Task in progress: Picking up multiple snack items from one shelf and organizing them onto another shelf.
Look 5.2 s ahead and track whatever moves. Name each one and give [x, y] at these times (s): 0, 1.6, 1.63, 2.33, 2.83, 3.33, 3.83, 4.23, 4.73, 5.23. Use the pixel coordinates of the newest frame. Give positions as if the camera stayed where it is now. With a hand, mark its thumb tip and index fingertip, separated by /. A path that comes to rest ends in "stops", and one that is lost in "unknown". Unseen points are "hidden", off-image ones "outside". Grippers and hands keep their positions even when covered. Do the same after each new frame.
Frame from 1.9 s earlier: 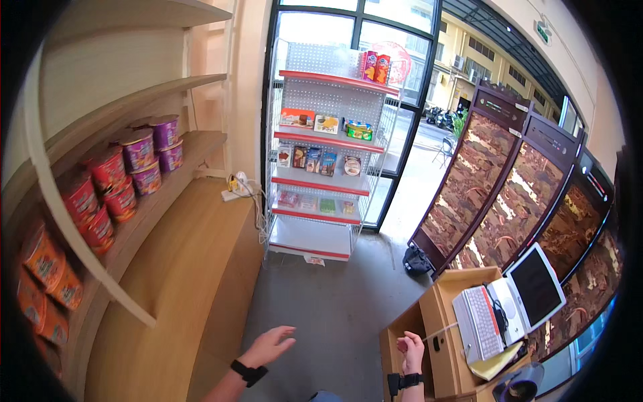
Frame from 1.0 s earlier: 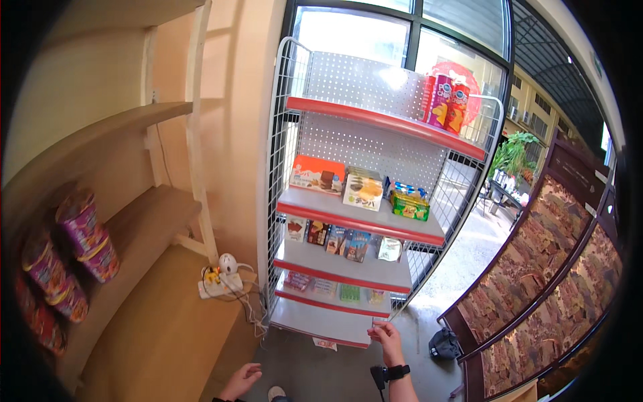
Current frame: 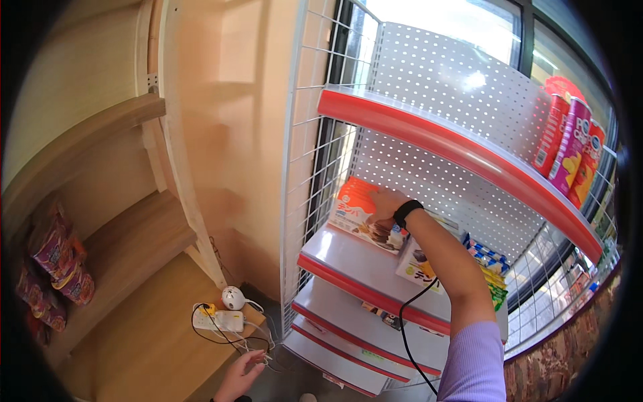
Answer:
stack of orange and white chocolate wafer boxes: [368, 217] [240, 341] [237, 342] [217, 365] outside outside outside outside outside outside
stack of orange and white chocolate wafer boxes: hidden [371, 208] [372, 207] [381, 182] [261, 331] outside outside outside outside [135, 400]
left hand: [265, 364]/[266, 354] [249, 359]/[232, 341] [244, 362]/[226, 343] [226, 383]/[208, 365] outside unknown
right hand: [370, 224]/[374, 198] [380, 211]/[381, 188] [379, 211]/[381, 188] [380, 185]/[388, 171] [277, 333]/[263, 312] outside/[128, 394] outside/[141, 395] outside/[139, 394] [148, 394]/[136, 370] [142, 393]/[130, 368]

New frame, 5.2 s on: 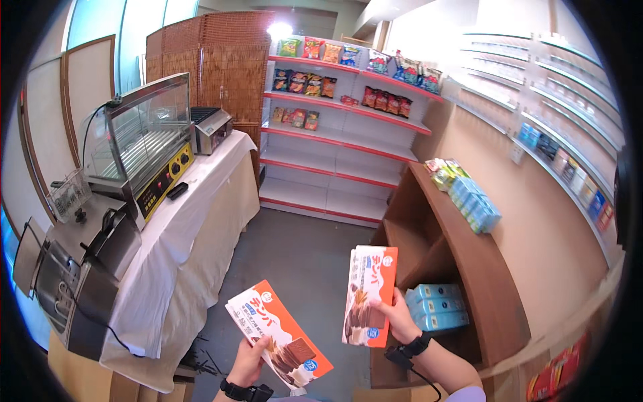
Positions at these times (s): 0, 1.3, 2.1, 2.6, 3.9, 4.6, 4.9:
stack of orange and white chocolate wafer boxes: [278, 336] [327, 213] [341, 167] [353, 183] [365, 169] [371, 157] [370, 155]
stack of orange and white chocolate wafer boxes: [370, 295] [384, 181] [383, 162] [373, 155] [379, 138] hidden hidden
left hand: [266, 335]/[268, 327] [323, 207]/[317, 209] [340, 161]/[332, 164] [354, 178]/[345, 183] [370, 167]/[359, 172] [362, 171]/[361, 173] [361, 174]/[359, 176]
right hand: [373, 300]/[378, 287] [385, 190]/[386, 187] [387, 169]/[386, 163] [379, 154]/[378, 150] [373, 164]/[363, 163] [377, 157]/[376, 154] [375, 160]/[374, 151]

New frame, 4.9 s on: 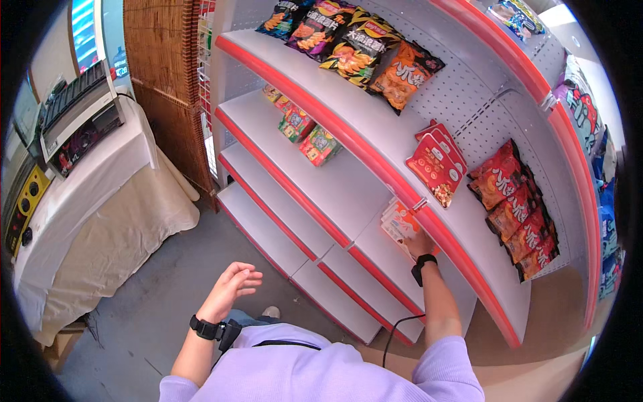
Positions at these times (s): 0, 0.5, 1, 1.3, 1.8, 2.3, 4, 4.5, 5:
left hand: [247, 270]/[254, 269] [247, 241]/[252, 241] [271, 290]/[276, 287] [254, 395]/[262, 393] unknown
right hand: [401, 242]/[416, 224] [387, 267]/[398, 257] [325, 387]/[330, 382] outside unknown

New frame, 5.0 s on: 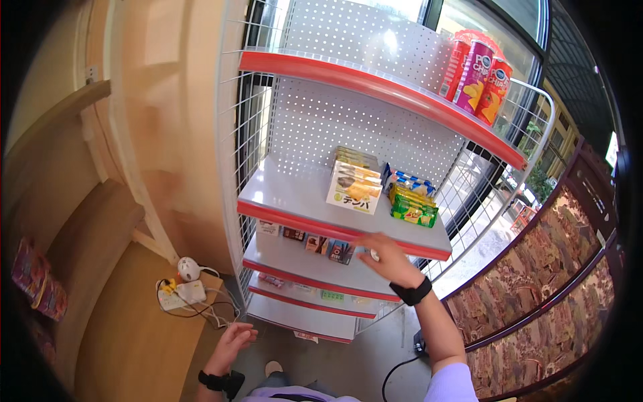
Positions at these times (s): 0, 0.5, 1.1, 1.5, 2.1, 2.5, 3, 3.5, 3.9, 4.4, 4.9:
three white and yellow wafer boxes: [354, 188] [352, 191] [348, 194] [316, 213] [290, 279] [259, 296] [267, 344] outside hidden hidden hidden
three olive and yellow wafer boxes: [356, 159] [356, 159] [356, 159] [356, 159] [356, 159] [352, 157] [353, 155] [359, 247] hidden hidden hidden
left hand: [248, 331]/[251, 327] [274, 291]/[277, 286] [304, 278]/[306, 270] [318, 271]/[288, 241] [293, 297]/[285, 270] [249, 287]/[261, 257] [243, 338]/[255, 286] unknown
right hand: [360, 260]/[354, 248] [354, 200]/[368, 163] [365, 201]/[361, 166] [352, 219]/[337, 167] [356, 165]/[350, 144] [355, 163]/[360, 137] [359, 165]/[352, 133] [375, 281]/[378, 206] unknown

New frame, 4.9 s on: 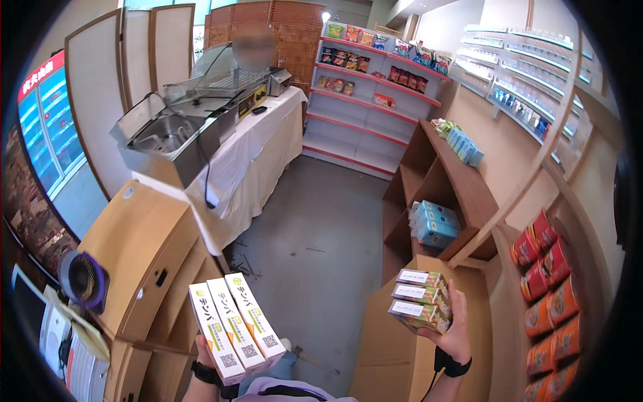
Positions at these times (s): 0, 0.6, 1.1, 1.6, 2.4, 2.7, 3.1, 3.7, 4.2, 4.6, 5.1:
three white and yellow wafer boxes: [234, 327] [352, 192] [355, 142] [378, 112] [382, 111] [382, 104] [385, 107] [391, 115] [394, 114] [396, 114] [408, 117]
three olive and yellow wafer boxes: [420, 300] [463, 206] [421, 137] [413, 108] [423, 119] [424, 121] [423, 125] stops
left hand: [199, 334]/[227, 311] [329, 192]/[343, 188] [346, 141]/[347, 142] [369, 109]/[372, 111] [379, 109]/[377, 111] [379, 103]/[377, 104] [383, 106]/[380, 107] [391, 115]/[386, 117] [396, 114]/[389, 116] [397, 113]/[391, 116] [412, 117]/[402, 116]
right hand: [418, 332]/[452, 282] [458, 217]/[482, 200] [425, 147]/[429, 129] [419, 115]/[415, 101] [426, 120]/[423, 113] [425, 123]/[426, 116] [423, 125]/[423, 122] [423, 129]/[422, 129] [422, 127]/[422, 127] [419, 123]/[420, 122] [414, 117]/[407, 114]

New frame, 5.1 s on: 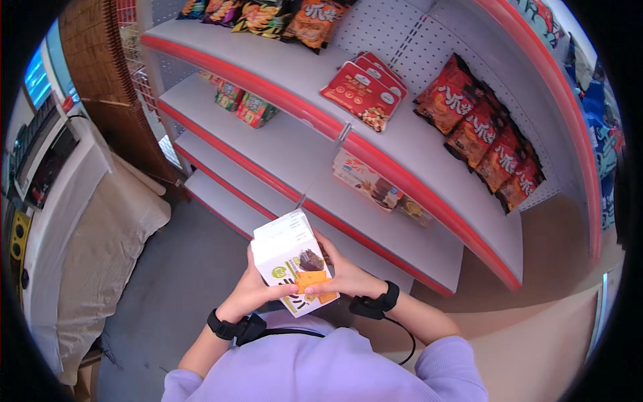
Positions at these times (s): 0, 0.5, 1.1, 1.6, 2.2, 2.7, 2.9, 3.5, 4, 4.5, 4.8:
three white and yellow wafer boxes: [293, 262] [405, 247] [419, 230] [417, 231] [417, 234] [425, 238] [425, 238] [425, 238] hidden hidden hidden
left hand: [296, 289]/[275, 245] [306, 297]/[306, 260] [297, 289]/[292, 263] [297, 287]/[290, 262] [267, 284]/[272, 257] [241, 323]/[258, 306] [269, 379]/[284, 369] outside unknown
right hand: [306, 295]/[310, 231] [406, 263]/[422, 225] [417, 242]/[426, 213] [415, 239]/[425, 213] [399, 245]/[425, 227] [351, 350]/[368, 337] outside unknown

